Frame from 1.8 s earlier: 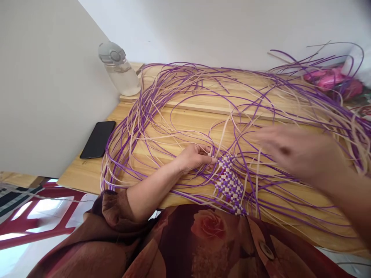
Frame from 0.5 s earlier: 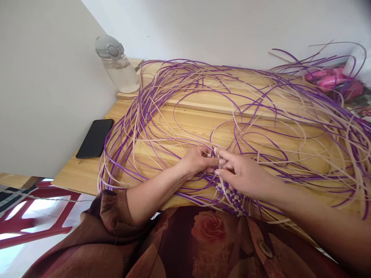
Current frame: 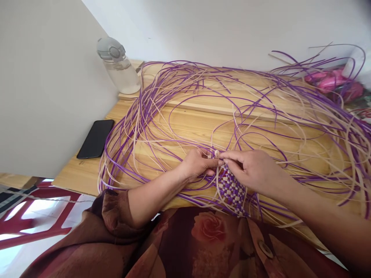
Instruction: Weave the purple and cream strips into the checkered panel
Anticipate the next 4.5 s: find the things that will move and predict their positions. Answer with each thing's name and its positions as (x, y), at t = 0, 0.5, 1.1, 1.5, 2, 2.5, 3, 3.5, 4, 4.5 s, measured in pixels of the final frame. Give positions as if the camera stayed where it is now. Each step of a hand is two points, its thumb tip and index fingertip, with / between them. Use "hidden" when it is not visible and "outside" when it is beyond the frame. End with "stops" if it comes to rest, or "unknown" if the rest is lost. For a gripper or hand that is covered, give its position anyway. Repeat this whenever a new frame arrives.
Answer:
left hand: (231, 165)/(221, 163) (230, 165)/(218, 160) (229, 160)/(221, 158) (228, 161)/(222, 157) (228, 164)/(221, 157) (226, 156)/(217, 154) (227, 158)/(223, 163) (228, 160)/(222, 164) (227, 163)/(223, 163) (221, 164)/(220, 159)
right hand: (228, 161)/(221, 163) (216, 153)/(220, 160) (325, 104)/(334, 116) (227, 148)/(218, 148) (216, 145)/(218, 149) (232, 160)/(232, 163) (223, 162)/(229, 171) (226, 164)/(231, 172) (226, 166)/(232, 173) (223, 162)/(231, 170)

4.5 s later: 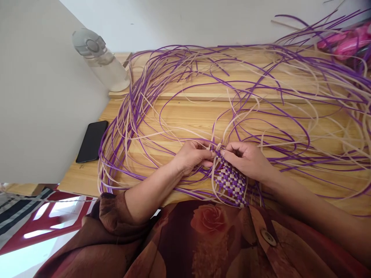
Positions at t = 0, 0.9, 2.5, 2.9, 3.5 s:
left hand: (219, 156)/(218, 150) (222, 153)/(216, 158) (224, 154)/(219, 154) stops
right hand: (221, 153)/(230, 161) (218, 156)/(227, 164) (232, 133)/(235, 139) (243, 163)/(234, 154) (222, 153)/(224, 152)

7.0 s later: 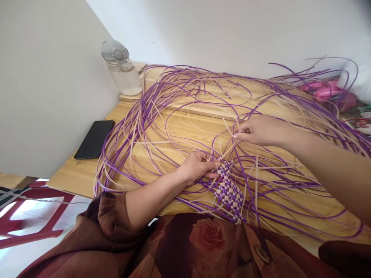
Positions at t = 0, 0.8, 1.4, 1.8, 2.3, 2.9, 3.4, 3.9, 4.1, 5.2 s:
left hand: (229, 164)/(220, 168) (229, 166)/(221, 166) (226, 163)/(220, 158) (218, 158)/(219, 158) (219, 159)/(220, 159) (225, 158)/(222, 162) (223, 159)/(222, 160) (225, 162)/(218, 162) stops
right hand: (236, 137)/(244, 138) (212, 156)/(213, 158) (207, 152)/(205, 157) (208, 147)/(207, 153) (224, 157)/(222, 159) (219, 162)/(231, 168) (225, 156)/(221, 160) (203, 154)/(203, 155) (202, 150)/(201, 152) (214, 153)/(210, 156)

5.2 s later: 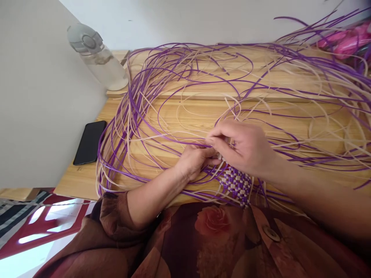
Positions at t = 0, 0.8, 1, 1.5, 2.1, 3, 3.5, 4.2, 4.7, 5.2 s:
left hand: (226, 150)/(220, 147) (227, 146)/(222, 152) (227, 146)/(220, 153) (225, 154)/(217, 159) (226, 152)/(219, 156) (229, 151)/(222, 151) (226, 147)/(222, 150) (229, 156)/(223, 153) (231, 160)/(224, 153) (227, 159)/(218, 155)
right hand: (211, 141)/(208, 145) (221, 172)/(221, 174) (218, 172)/(216, 175) (217, 171)/(221, 175) (221, 166)/(224, 171) (250, 103)/(256, 112) (231, 129)/(234, 135) (229, 146)/(224, 149) (222, 150)/(214, 145) (223, 149)/(220, 150)

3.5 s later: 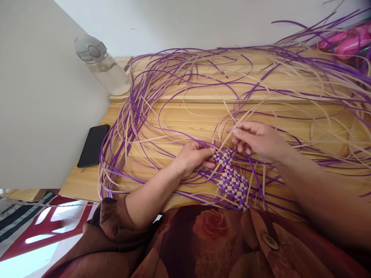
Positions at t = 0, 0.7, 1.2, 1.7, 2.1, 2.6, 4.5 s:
left hand: (224, 149)/(221, 152) (227, 159)/(221, 156) (229, 163)/(222, 156) (226, 161)/(216, 158) (229, 156)/(220, 153) (221, 152)/(220, 151) (219, 150)/(220, 152)
right hand: (229, 131)/(233, 138) (227, 149)/(223, 152) (220, 153)/(212, 147) (222, 152)/(219, 153) (217, 138)/(221, 142) (220, 139)/(223, 138) unknown

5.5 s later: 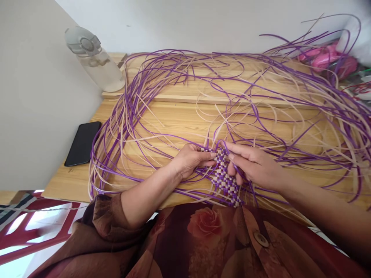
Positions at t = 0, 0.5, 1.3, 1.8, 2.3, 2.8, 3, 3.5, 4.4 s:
left hand: (223, 156)/(219, 151) (226, 155)/(221, 152) (224, 156)/(217, 153) (224, 155)/(218, 152) (223, 154)/(218, 153) (224, 155)/(216, 150) (224, 154)/(215, 150) (222, 148)/(216, 150) (227, 148)/(217, 152)
right hand: (230, 156)/(219, 144) (214, 162)/(207, 147) (214, 143)/(218, 149) (214, 144)/(214, 148) (220, 138)/(225, 141) (213, 137)/(217, 138) (222, 141)/(228, 143) (229, 152)/(224, 157) (222, 153)/(229, 161)

